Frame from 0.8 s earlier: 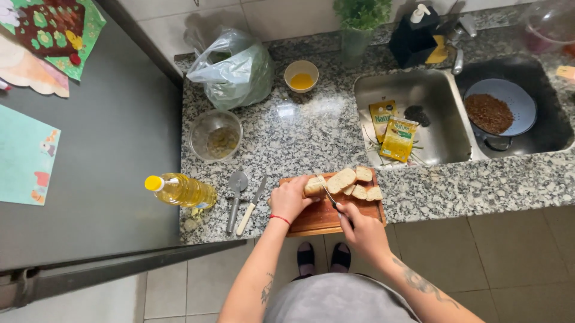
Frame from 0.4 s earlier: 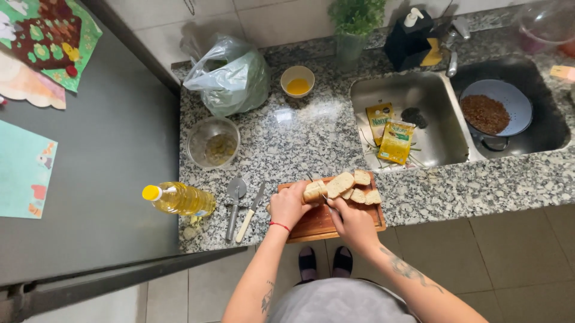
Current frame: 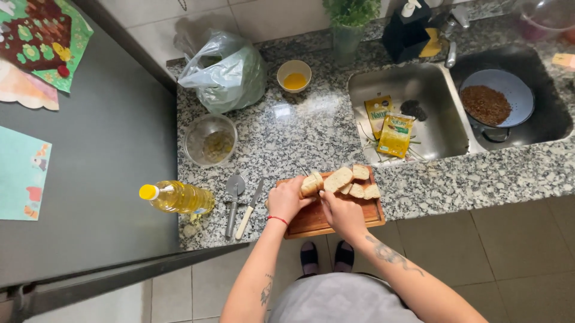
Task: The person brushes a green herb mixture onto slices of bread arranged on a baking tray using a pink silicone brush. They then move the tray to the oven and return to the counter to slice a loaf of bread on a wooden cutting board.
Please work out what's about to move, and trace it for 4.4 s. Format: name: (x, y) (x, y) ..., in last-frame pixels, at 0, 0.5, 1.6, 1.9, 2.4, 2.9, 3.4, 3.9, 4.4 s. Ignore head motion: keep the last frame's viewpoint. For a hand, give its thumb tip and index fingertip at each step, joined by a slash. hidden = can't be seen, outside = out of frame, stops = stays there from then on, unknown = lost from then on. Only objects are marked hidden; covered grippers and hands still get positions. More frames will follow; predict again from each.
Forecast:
black-handled knife: (318, 190) (323, 197) (320, 201) (313, 191) (310, 187) (314, 194) (313, 196) (315, 199) (320, 211)
right hand: (324, 203)/(324, 199) (328, 212)/(329, 208) (332, 219)/(329, 211) (319, 206)/(318, 200) (317, 203)/(318, 199) (317, 203)/(318, 199) (318, 208)/(317, 203) (319, 214)/(318, 206) (337, 233)/(326, 219)

